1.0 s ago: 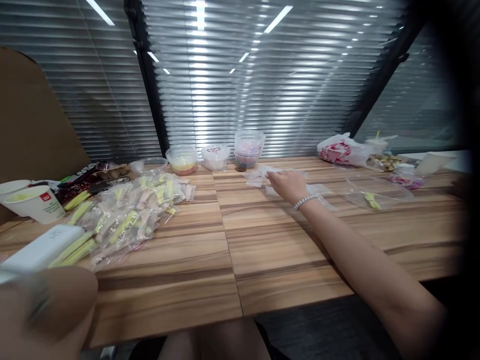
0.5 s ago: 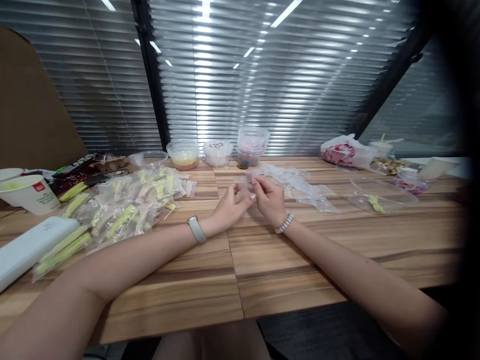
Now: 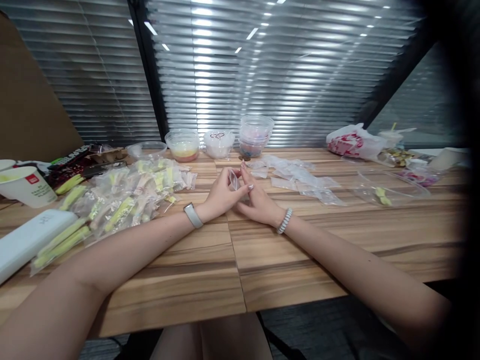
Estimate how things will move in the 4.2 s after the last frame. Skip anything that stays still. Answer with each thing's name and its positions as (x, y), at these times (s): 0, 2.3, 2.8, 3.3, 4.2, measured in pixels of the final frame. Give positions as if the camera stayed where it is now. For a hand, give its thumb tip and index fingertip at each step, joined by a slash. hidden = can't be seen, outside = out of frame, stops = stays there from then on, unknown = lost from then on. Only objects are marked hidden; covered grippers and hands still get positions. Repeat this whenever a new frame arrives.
small clear plastic bag: (235, 182) (241, 189) (237, 187) (237, 187) (243, 189)
yellow hair clip: (383, 196) hidden hidden (344, 143) (253, 182)
left hand: (251, 185)/(242, 173) (249, 196)/(245, 182) stops

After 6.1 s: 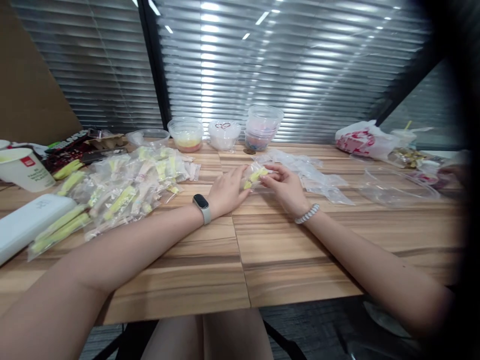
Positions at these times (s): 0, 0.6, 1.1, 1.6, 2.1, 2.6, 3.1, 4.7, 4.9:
small clear plastic bag: (253, 177) (173, 166) (138, 167) (134, 170) stops
yellow hair clip: (254, 177) (175, 164) (138, 167) (134, 170) stops
left hand: (251, 190)/(250, 168) (254, 196)/(251, 191) unknown
right hand: (260, 177)/(265, 167) (190, 152)/(193, 153) (143, 157)/(151, 160) (185, 145)/(187, 141) (235, 173)/(233, 169) (237, 174)/(237, 177) (236, 175)/(234, 175) (246, 157)/(245, 155) (238, 161)/(239, 159)

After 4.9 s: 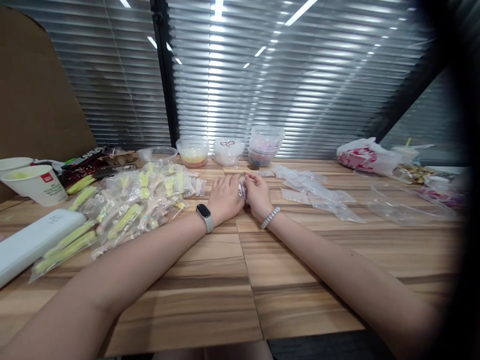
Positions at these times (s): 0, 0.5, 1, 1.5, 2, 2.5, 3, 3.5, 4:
left hand: (241, 196)/(242, 176) (244, 193)/(237, 181) (240, 193)/(237, 184) (240, 194)/(243, 189) (243, 196)/(246, 189) (251, 203)/(253, 184) (250, 200)/(251, 188) (252, 201)/(254, 185) (252, 202)/(255, 185)

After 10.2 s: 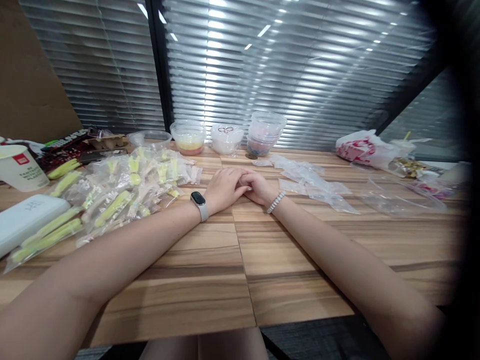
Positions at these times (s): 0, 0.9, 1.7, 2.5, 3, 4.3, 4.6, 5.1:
left hand: (246, 185)/(250, 175) (245, 185)/(248, 174) (244, 184)/(246, 179) (245, 186)/(251, 175) (246, 190)/(249, 166) (243, 186)/(246, 171) (243, 186)/(245, 169) (242, 183)/(243, 162)
right hand: (242, 185)/(237, 179) (240, 184)/(234, 173) (237, 186)/(231, 173) (239, 186)/(233, 174) (237, 181)/(235, 175) (236, 180)/(233, 172) (235, 177)/(235, 172) (235, 174)/(233, 170)

